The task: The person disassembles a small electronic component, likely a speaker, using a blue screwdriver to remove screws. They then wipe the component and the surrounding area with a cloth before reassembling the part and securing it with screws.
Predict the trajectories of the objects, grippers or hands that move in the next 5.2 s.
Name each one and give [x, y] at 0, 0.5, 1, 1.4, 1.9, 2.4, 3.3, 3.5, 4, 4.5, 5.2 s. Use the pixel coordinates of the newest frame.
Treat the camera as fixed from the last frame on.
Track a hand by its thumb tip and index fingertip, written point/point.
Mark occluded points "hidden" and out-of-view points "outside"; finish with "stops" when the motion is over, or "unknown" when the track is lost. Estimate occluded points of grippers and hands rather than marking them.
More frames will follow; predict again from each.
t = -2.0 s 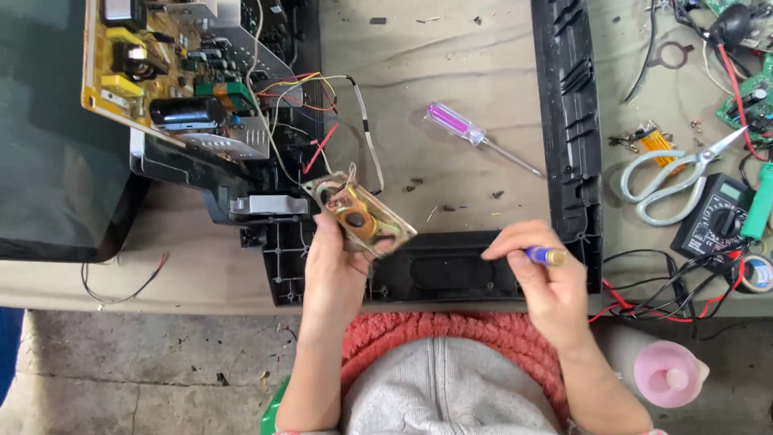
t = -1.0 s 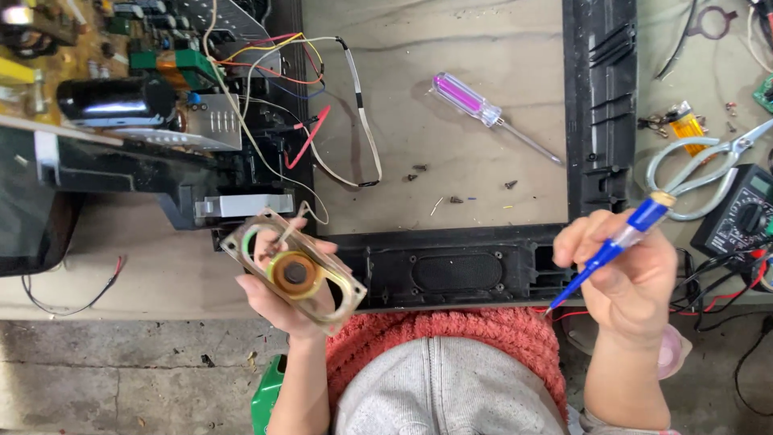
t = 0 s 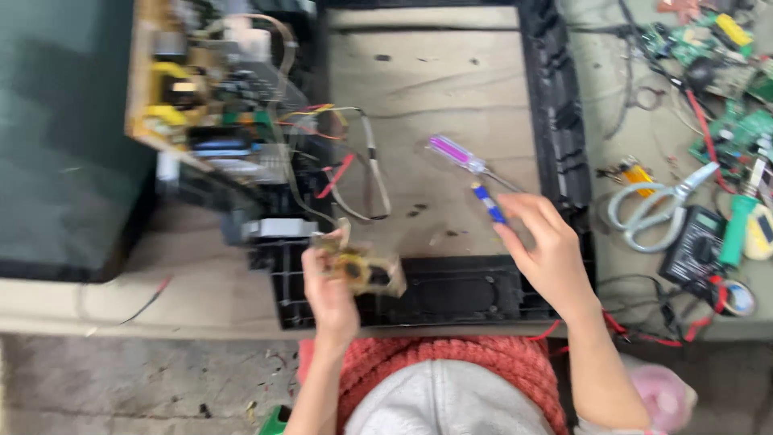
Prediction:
small oval metal speaker: [356, 268] [367, 228] [369, 225] [373, 224] [376, 227] [378, 224] [384, 227] [381, 228] [378, 228] [360, 242] [360, 240]
brown camouflage cloth: hidden outside outside outside outside outside outside outside [648, 60] [661, 175] [385, 298]
left hand: [334, 278]/[334, 244] [363, 259]/[346, 246] [370, 264]/[370, 245] [363, 246]/[364, 243] [357, 238]/[356, 237] [357, 241]/[355, 238] [367, 246]/[362, 243] [367, 249]/[362, 246] [380, 253]/[375, 244] [359, 283]/[345, 250] [316, 378]/[314, 429]
right hand: [500, 223]/[500, 197] [416, 276]/[406, 260] [395, 98]/[390, 76] outside outside outside outside outside outside outside [424, 391]/[421, 303]

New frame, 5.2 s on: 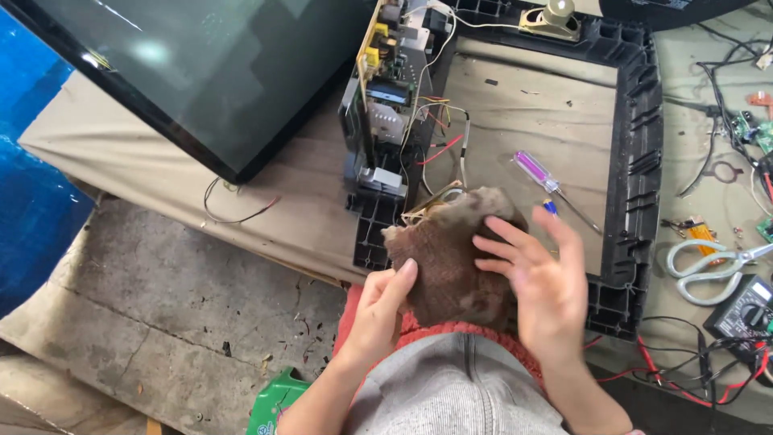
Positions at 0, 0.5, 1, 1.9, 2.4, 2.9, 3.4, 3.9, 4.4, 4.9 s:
brown camouflage cloth: [453, 256] [435, 269] [134, 317] [358, 298] [550, 239] [555, 280] [553, 271] [557, 272] [553, 258] [533, 259]
left hand: [413, 266]/[400, 304] [414, 295]/[422, 320] [172, 298]/[189, 281] [394, 346]/[390, 310] [428, 243]/[446, 236] [415, 233]/[436, 242] [407, 232]/[427, 239] stops
right hand: [515, 275]/[523, 218] [435, 308]/[430, 298] [386, 339]/[387, 323] [411, 347]/[416, 277] [566, 259]/[567, 223] [467, 257]/[457, 258] [467, 258]/[450, 245] [473, 267]/[464, 261] [471, 254]/[472, 250] [457, 257]/[444, 251]

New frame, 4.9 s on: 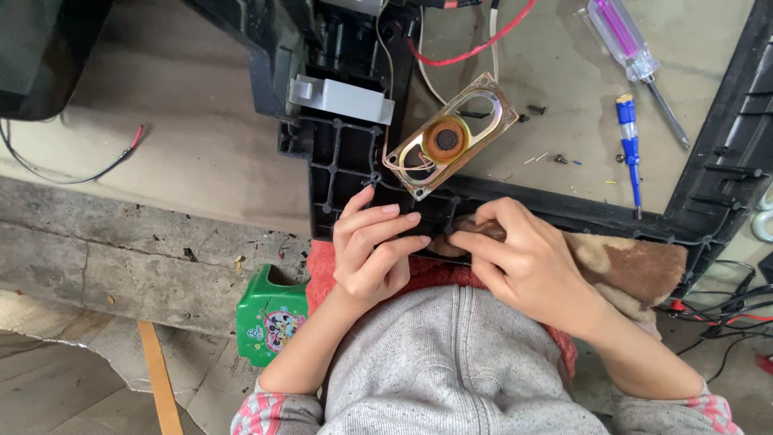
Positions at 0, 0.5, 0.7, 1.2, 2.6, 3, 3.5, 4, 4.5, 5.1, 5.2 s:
brown camouflage cloth: [606, 266] [627, 265] [629, 267] [602, 254] [446, 166] [549, 221] [523, 211] [547, 201] [519, 208] [539, 207] [540, 206]
left hand: [400, 234]/[425, 238] [404, 240]/[427, 239] [409, 238]/[430, 237] [500, 250]/[514, 237] [491, 240]/[528, 212] [610, 271]/[634, 264] [597, 257]/[628, 239] [623, 237]/[655, 226] [603, 241]/[626, 223] [628, 236]/[634, 238] [629, 239]/[635, 239]
right hand: [476, 244]/[456, 236] [506, 240]/[482, 233] [523, 257]/[489, 253] [594, 250]/[587, 240] [744, 248]/[754, 230] outside/[771, 233] outside/[772, 238] outside/[759, 232] outside/[756, 236] [761, 246]/[745, 231] [761, 246]/[745, 231]

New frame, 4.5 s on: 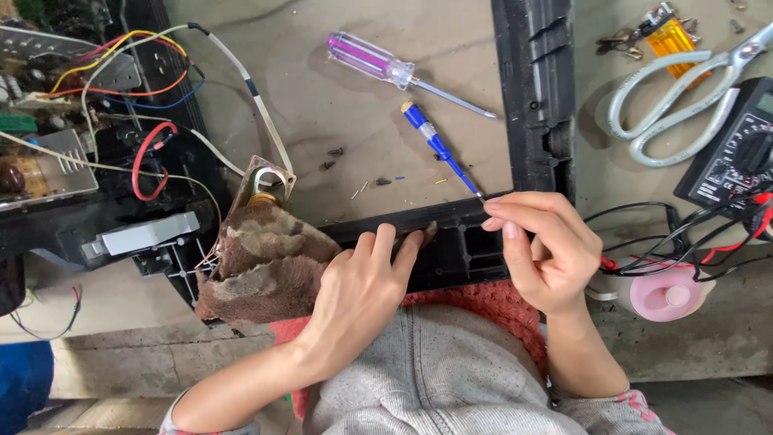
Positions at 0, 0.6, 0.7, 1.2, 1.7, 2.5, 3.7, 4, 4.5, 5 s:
brown camouflage cloth: [266, 268] [267, 266] [268, 265] [282, 251] [283, 254] [219, 278] [277, 273] [294, 278] [282, 281] [143, 404]
left hand: [391, 257]/[413, 230] [400, 248]/[416, 244] [399, 250]/[415, 246] [423, 240]/[424, 238] [407, 243]/[413, 249] [302, 287]/[309, 285] [380, 275]/[378, 282] [436, 279]/[444, 271] [402, 283]/[406, 284] [159, 382]/[160, 355]
right hand: [513, 215]/[493, 212] [498, 222]/[478, 212] [496, 222]/[476, 213] [493, 219]/[474, 210] [489, 219]/[472, 211] [493, 231]/[473, 221] [497, 228]/[475, 221] [497, 229]/[475, 221] [493, 228]/[472, 222] [457, 282]/[441, 267]

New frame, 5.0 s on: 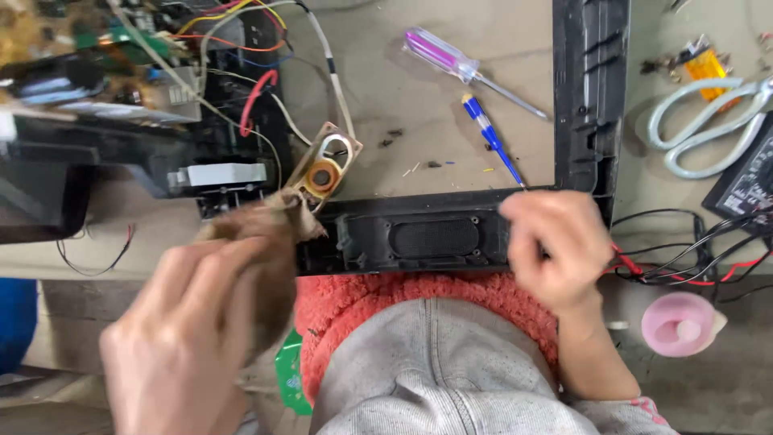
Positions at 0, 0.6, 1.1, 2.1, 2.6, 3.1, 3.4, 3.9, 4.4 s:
small oval metal speaker: [322, 174] [322, 174] [322, 174] [322, 174] [322, 174] [322, 174] [322, 174] [322, 174] [347, 171]
brown camouflage cloth: [257, 263] [598, 196] [458, 238] [399, 249] [422, 212] [416, 209] outside [492, 8] [492, 8]
left hand: [250, 270]/[255, 245] [218, 278]/[232, 265] [275, 260]/[280, 256] [306, 243]/[324, 240] [299, 238]/[314, 237] [291, 242]/[306, 236] [291, 240]/[308, 235] [286, 259]/[309, 264] [271, 278]/[293, 292]
right hand: [518, 225]/[503, 213] [634, 232]/[657, 114] [475, 200]/[453, 187] [448, 241]/[403, 230] [492, 197]/[445, 199] [481, 184]/[458, 213] [640, 1]/outside [318, 163]/[298, 159] [300, 175]/[310, 172]

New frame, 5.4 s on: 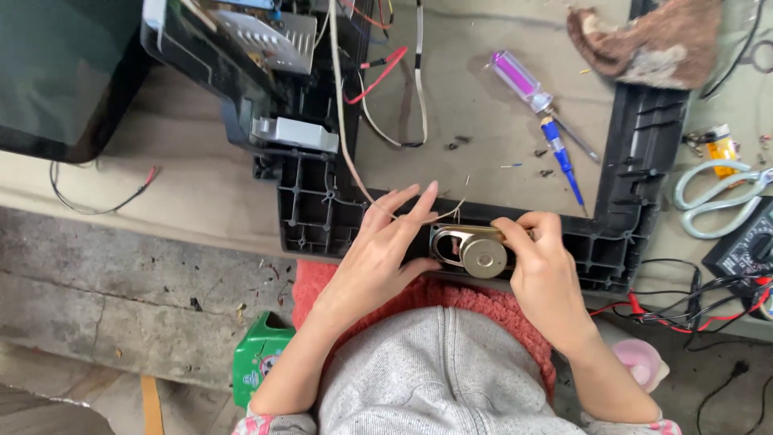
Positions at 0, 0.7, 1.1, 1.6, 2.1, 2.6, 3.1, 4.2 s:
small oval metal speaker: [477, 248] [479, 246] [481, 245] [486, 243] [489, 240] [488, 238] [487, 237] [495, 244]
left hand: [439, 267]/[431, 187] [433, 262]/[437, 188] [435, 259]/[440, 185] [441, 253]/[450, 204] [442, 252]/[452, 189] [438, 249]/[454, 185] [436, 248]/[451, 192] [420, 242]/[422, 222]
right hand: [527, 239]/[498, 225] [522, 229]/[501, 225] [525, 241]/[525, 225] [536, 262]/[539, 226] [535, 256]/[538, 226] [529, 258]/[537, 226] [528, 259]/[536, 227] [574, 187]/[573, 168]

